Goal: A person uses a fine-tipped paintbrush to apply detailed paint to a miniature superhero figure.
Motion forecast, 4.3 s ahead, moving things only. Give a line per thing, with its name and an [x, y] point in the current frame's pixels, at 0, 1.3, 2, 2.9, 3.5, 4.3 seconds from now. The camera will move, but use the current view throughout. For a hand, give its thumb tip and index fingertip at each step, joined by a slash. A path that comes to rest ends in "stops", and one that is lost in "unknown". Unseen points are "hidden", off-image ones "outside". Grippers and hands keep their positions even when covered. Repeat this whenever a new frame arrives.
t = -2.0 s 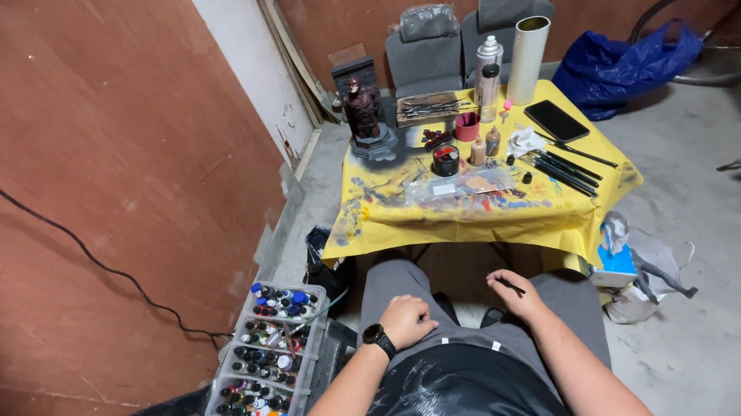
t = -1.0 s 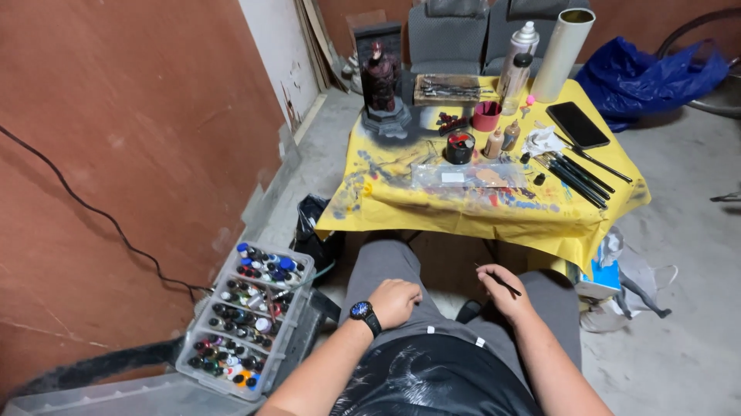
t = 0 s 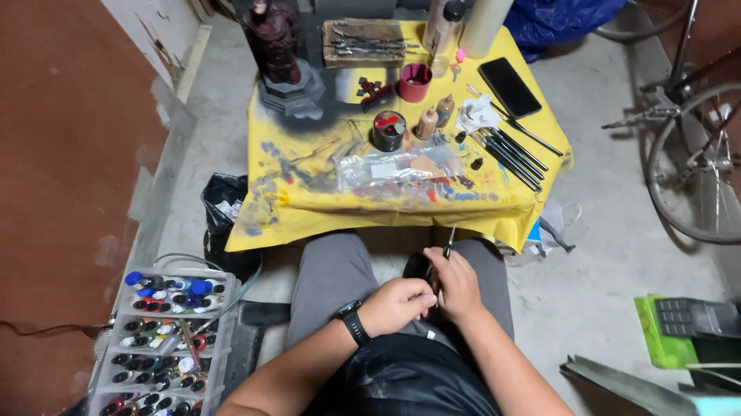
fine-tipped black paintbrush: [445, 257] [428, 255] [423, 251] [423, 251] [414, 239] [377, 243]
left hand: [432, 298]/[432, 307] [421, 278]/[407, 281] [416, 274]/[405, 276] [416, 274]/[404, 276] [412, 272]/[401, 271] [381, 271]/[368, 276]
right hand: [433, 273]/[427, 251] [491, 88]/[524, 58] [494, 87]/[530, 56] [519, 72]/[542, 53] [442, 264]/[449, 261] [431, 262]/[436, 253]

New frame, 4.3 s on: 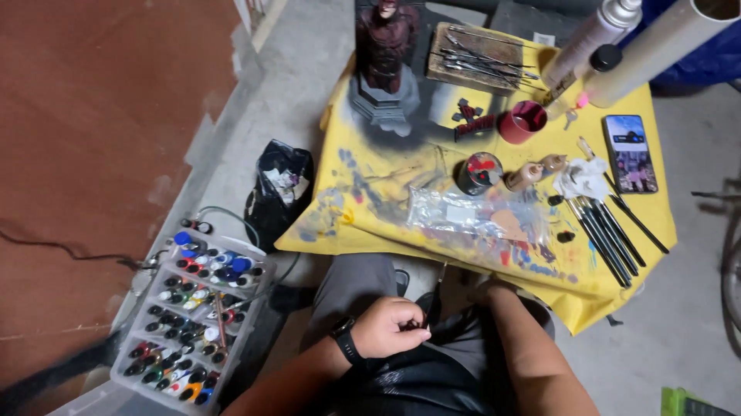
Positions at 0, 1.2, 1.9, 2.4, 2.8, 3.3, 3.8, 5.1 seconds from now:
fine-tipped black paintbrush: [433, 299] [499, 329] [506, 346] [509, 341] [509, 340] [521, 340] [516, 331] [522, 336]
dark red superhero bust figure: [386, 44] [386, 44] [383, 42] [381, 46] [384, 45] [385, 159] [380, 171] [401, 189]
left hand: [429, 331]/[414, 331] [415, 157]/[405, 145] [406, 80]/[363, 66] [399, 72]/[366, 59] [402, 71]/[370, 58] [394, 194]/[368, 168] [369, 210]/[358, 194] [393, 204]/[366, 191]
right hand: [468, 303]/[474, 293] [479, 330]/[486, 322] [489, 349]/[492, 341] [492, 347]/[493, 337] [494, 341]/[495, 332] [502, 333]/[506, 323] [498, 331]/[502, 323] [504, 333]/[508, 326]

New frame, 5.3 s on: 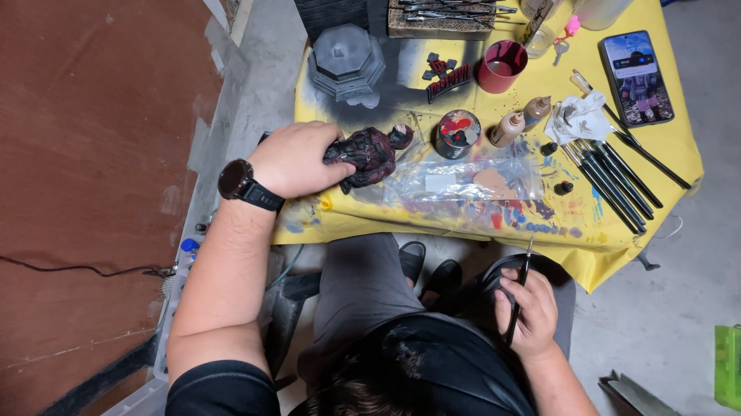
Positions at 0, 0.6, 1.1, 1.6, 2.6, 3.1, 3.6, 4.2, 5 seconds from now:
fine-tipped black paintbrush: [520, 291] [518, 292] [520, 291] [560, 288] [557, 217] [570, 219] [577, 216] [581, 216] [584, 219]
dark red superhero bust figure: [365, 156] [354, 143] stops
left hand: [352, 167]/[331, 153] [335, 147]/[336, 117] [337, 154]/[339, 113] [403, 206]/[404, 187] [449, 203]/[448, 190] [449, 202]/[448, 190] [449, 203]/[449, 191] [448, 201]/[449, 190] [449, 186]/[443, 190]
right hand: [501, 291]/[504, 284] [500, 291]/[502, 282] [501, 289]/[503, 281] [554, 282]/[554, 265] [533, 206]/[533, 210] [546, 207]/[543, 212] [555, 204]/[552, 209] [558, 204]/[556, 209] [561, 204]/[560, 207]

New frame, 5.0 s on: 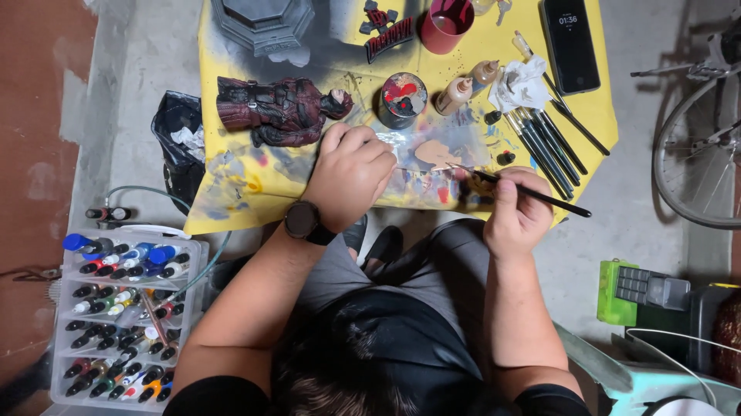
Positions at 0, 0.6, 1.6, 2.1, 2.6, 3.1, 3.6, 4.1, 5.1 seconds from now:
fine-tipped black paintbrush: [528, 192] [495, 168] [498, 167] [500, 167] [510, 179] [521, 183] [520, 188] [535, 196] [533, 192]
left hand: [395, 160]/[389, 164] [397, 158]/[392, 165] [398, 157]/[391, 164] [396, 160]/[390, 167] [397, 158]/[389, 165] [394, 159]/[388, 167] [398, 166]/[386, 170] [243, 136]/[213, 127] [249, 127]/[203, 69]
right hand: [507, 178]/[506, 180] [475, 161]/[473, 166] [480, 159]/[476, 164] [483, 157]/[482, 161] [491, 170]/[488, 177] [505, 170]/[501, 177] [504, 176]/[503, 179] [520, 189]/[522, 184] [520, 189]/[522, 180]

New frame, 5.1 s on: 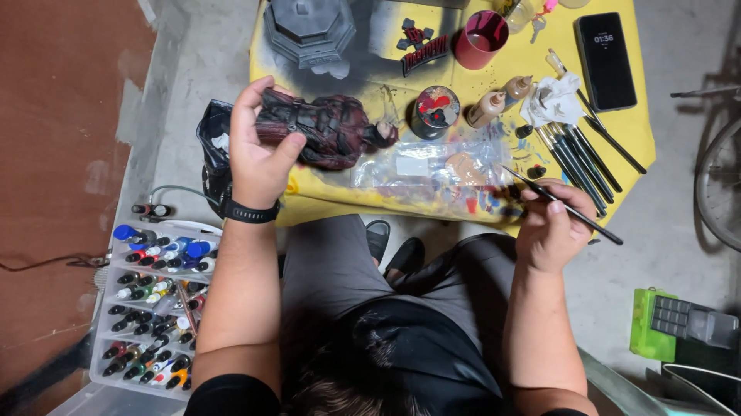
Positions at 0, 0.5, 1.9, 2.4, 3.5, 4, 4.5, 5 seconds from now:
fine-tipped black paintbrush: [564, 206] [440, 194] [420, 186] stops
dark red superhero bust figure: [324, 129] [308, 135] stops
left hand: [294, 132]/[257, 79] [295, 137]/[258, 86] [303, 139]/[267, 88] stops
right hand: [551, 203]/[553, 194] [422, 180]/[426, 174] [397, 168]/[405, 167] [394, 166]/[402, 162] stops

